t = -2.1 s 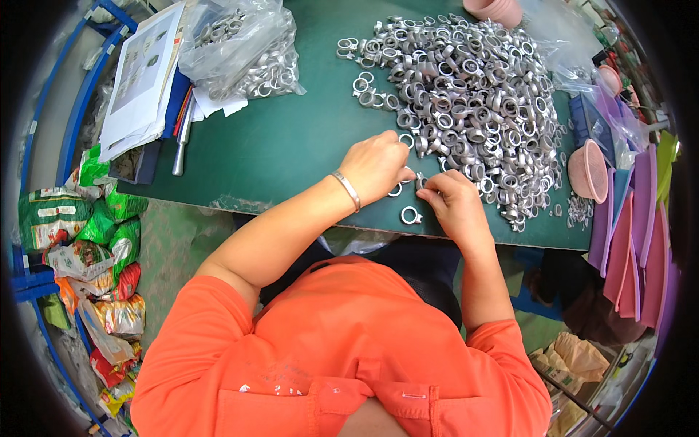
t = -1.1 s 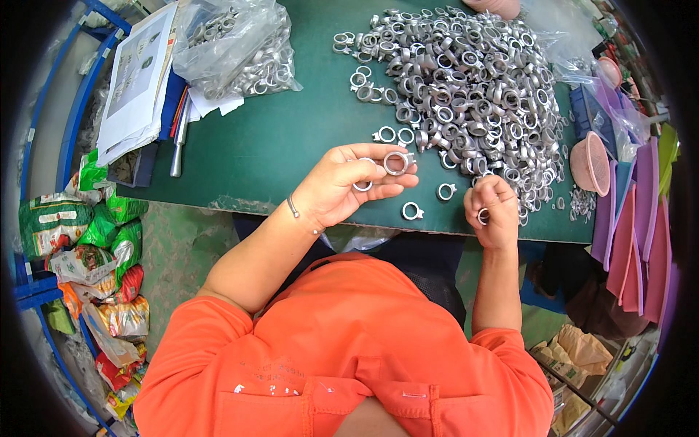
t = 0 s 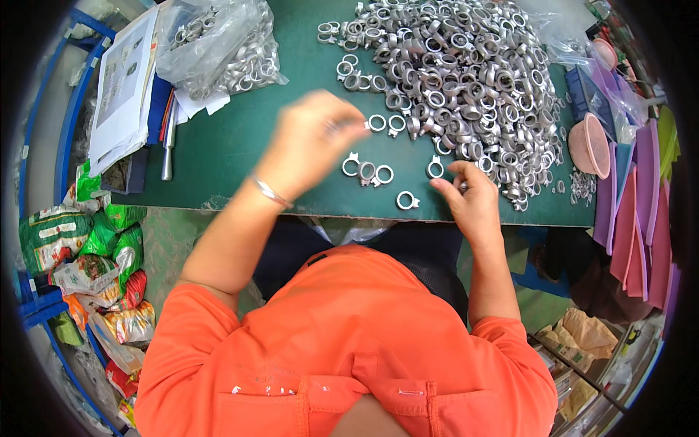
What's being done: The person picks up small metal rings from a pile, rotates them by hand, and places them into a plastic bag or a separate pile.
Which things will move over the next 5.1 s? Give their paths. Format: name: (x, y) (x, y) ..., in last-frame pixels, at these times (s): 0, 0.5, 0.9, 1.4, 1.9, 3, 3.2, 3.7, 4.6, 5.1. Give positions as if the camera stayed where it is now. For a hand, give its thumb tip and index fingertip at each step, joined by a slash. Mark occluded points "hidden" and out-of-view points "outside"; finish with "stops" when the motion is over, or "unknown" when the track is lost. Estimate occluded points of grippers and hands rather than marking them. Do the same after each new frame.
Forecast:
silver metal ring with tab: (406, 200) (406, 200) (406, 200) (410, 183) (384, 195) hidden hidden hidden hidden hidden
silver metal ring with tab: (462, 187) (450, 187) (469, 212) hidden hidden hidden hidden hidden hidden hidden
silver metal ring with tab: (435, 168) (433, 180) (465, 188) hidden hidden hidden hidden hidden hidden hidden
silver metal ring with tab: (351, 166) (351, 166) (351, 166) (351, 166) (351, 166) (351, 166) (351, 166) (350, 163) (354, 202) hidden
silver metal ring with tab: (367, 173) (380, 172) (393, 171) (339, 181) hidden hidden hidden hidden hidden hidden
silver metal ring with tab: (383, 175) (383, 175) (383, 175) (383, 175) (383, 175) (375, 175) (379, 181) (421, 184) hidden hidden
left hand: (361, 130)/(355, 121) (387, 177)/(394, 160) (376, 160)/(397, 160) (346, 166)/(350, 164) (381, 208)/(386, 182) (338, 234)/(341, 230) (341, 236)/(341, 220) (354, 171)/(345, 151) (342, 166)/(371, 179) (328, 168)/(369, 167)
right hand: (437, 183)/(453, 174) (425, 195)/(433, 170) (477, 189)/(473, 174) (409, 191)/(409, 188) (399, 179)/(391, 191) (385, 187)/(375, 167) (383, 194)/(381, 172) (412, 157)/(404, 154) (383, 193)/(384, 181) (412, 138)/(397, 118)

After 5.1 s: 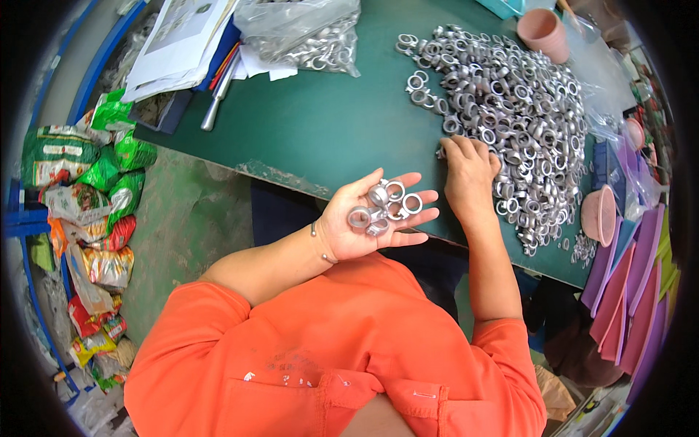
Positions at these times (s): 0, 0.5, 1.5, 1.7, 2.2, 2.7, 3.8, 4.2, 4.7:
silver metal ring with tab: hidden hidden hidden (447, 194) (451, 196) (487, 212) hidden hidden hidden
left hand: (377, 169)/(415, 178) (348, 202)/(365, 219) (366, 192)/(375, 199) (365, 187)/(371, 191) (398, 240)/(403, 233) (411, 186)/(420, 184) (416, 191)/(420, 171) (401, 182)/(420, 183) (412, 173)/(422, 169)
right hand: (454, 163)/(448, 141) (433, 203)/(434, 181) (405, 191)/(399, 169) (479, 192)/(481, 180) (439, 208)/(451, 200) (484, 214)/(488, 197) (427, 195)/(440, 192) (480, 214)/(470, 204) (452, 171)/(456, 172)

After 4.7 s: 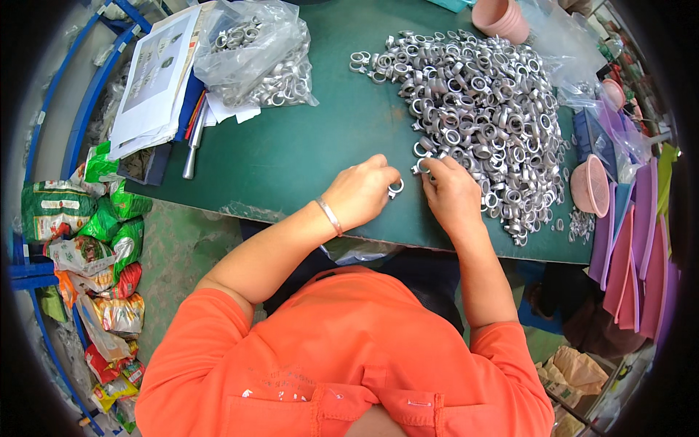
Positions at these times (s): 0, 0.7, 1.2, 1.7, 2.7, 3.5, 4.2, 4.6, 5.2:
silver metal ring with tab: (394, 187) (381, 211) hidden hidden hidden hidden hidden hidden hidden
silver metal ring with tab: hidden hidden hidden hidden hidden hidden (413, 214) (411, 209) (401, 245)
left hand: (386, 189)/(395, 183) (376, 186)/(404, 198) (316, 241)/(331, 249) (348, 248)/(350, 237) (378, 38)/(372, 41) (389, 222)/(363, 153) (369, 223)/(369, 208) (370, 213)/(373, 207) (373, 235)/(390, 244)
right hand: (426, 180)/(430, 180) (454, 194)/(440, 187) (430, 188)/(430, 180) (415, 142)/(416, 124) (375, 64)/(381, 60) (377, 187)/(374, 159) (419, 227)/(428, 199) (412, 220)/(423, 212) (407, 247)/(410, 250)

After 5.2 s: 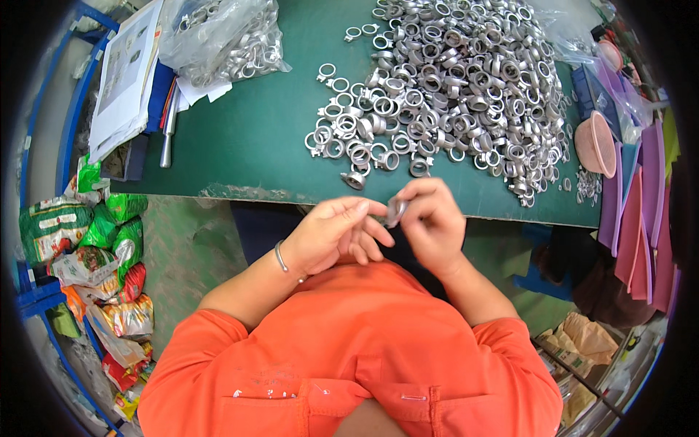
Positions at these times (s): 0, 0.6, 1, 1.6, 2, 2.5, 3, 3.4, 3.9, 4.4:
silver metal ring with tab: (419, 167) (407, 185) (372, 229) hidden hidden hidden hidden hidden hidden hidden
silver metal ring with tab: hidden hidden (415, 164) (397, 180) (352, 243) hidden hidden hidden hidden hidden
silver metal ring with tab: (354, 180) (354, 180) (354, 180) (354, 180) (354, 180) (354, 180) (352, 179) (379, 193) hidden hidden
silver metal ring with tab: hidden hidden hidden hidden hidden (384, 163) (350, 227) hidden hidden hidden
silver metal ring with tab: hidden hidden hidden hidden hidden hidden hidden (359, 169) (364, 171) (349, 243)
left hand: (362, 202)/(382, 212) (347, 223)/(351, 215) (351, 219)/(376, 227) (342, 216)/(361, 218) (351, 215)/(368, 226) (350, 218)/(366, 218) (341, 206)/(363, 210) (344, 213)/(367, 219) (341, 209)/(367, 214) (351, 216)/(367, 229)
right hand: (401, 213)/(404, 216) (417, 184)/(416, 170) (388, 241)/(386, 234) (397, 191)/(404, 184) (377, 208)/(376, 199) (383, 161)/(380, 157) (363, 184)/(368, 170) (382, 191)/(370, 186) (377, 182)/(372, 173) (375, 183)/(376, 170)

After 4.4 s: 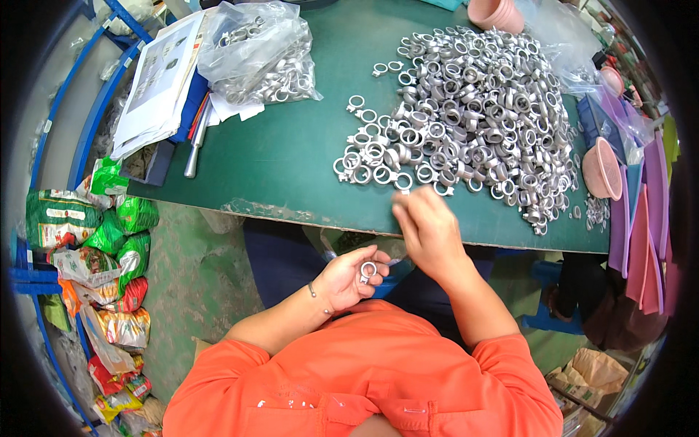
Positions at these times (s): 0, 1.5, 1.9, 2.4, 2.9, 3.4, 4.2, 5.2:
silver metal ring with tab: hidden hidden hidden hidden hidden hidden (405, 185) (424, 218)
left hand: (371, 245)/(385, 258) (382, 227)/(389, 225) (387, 239)/(389, 232) (242, 38)/(238, 34) (381, 196)/(387, 184) (367, 241)/(380, 248) (378, 233)/(405, 245) (375, 243)/(384, 219)
right hand: (398, 211)/(400, 197) (438, 220)/(431, 207) (440, 186)/(448, 178) (428, 192)/(431, 185) (432, 189)/(431, 181) (399, 210)/(408, 197) (417, 237)/(410, 240) (442, 213)/(423, 200)

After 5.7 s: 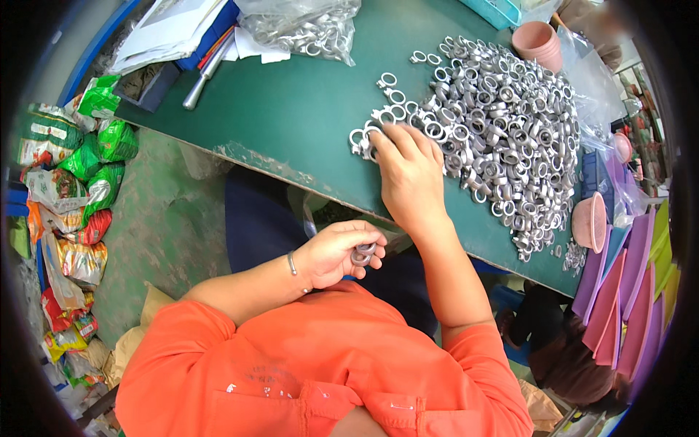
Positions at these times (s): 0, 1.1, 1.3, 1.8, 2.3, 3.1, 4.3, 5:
silver metal ring with tab: hidden (429, 196) (431, 196) (423, 200) (411, 211) (400, 187) hidden hidden
silver metal ring with tab: hidden (425, 210) (432, 212) (435, 217) (446, 219) hidden hidden hidden
left hand: (372, 230)/(379, 240) (402, 217)/(419, 197) (414, 202)/(425, 196) (409, 206)/(415, 191) (396, 207)/(413, 197) (382, 181)/(399, 173) (410, 200)/(406, 191) (390, 177)/(410, 191)
right hand: (386, 157)/(378, 134) (429, 220)/(437, 213) (432, 226)/(440, 218) (434, 229)/(442, 225) (441, 232)/(473, 219) (448, 207)/(451, 198) (426, 202)/(436, 199) (491, 212)/(472, 226)

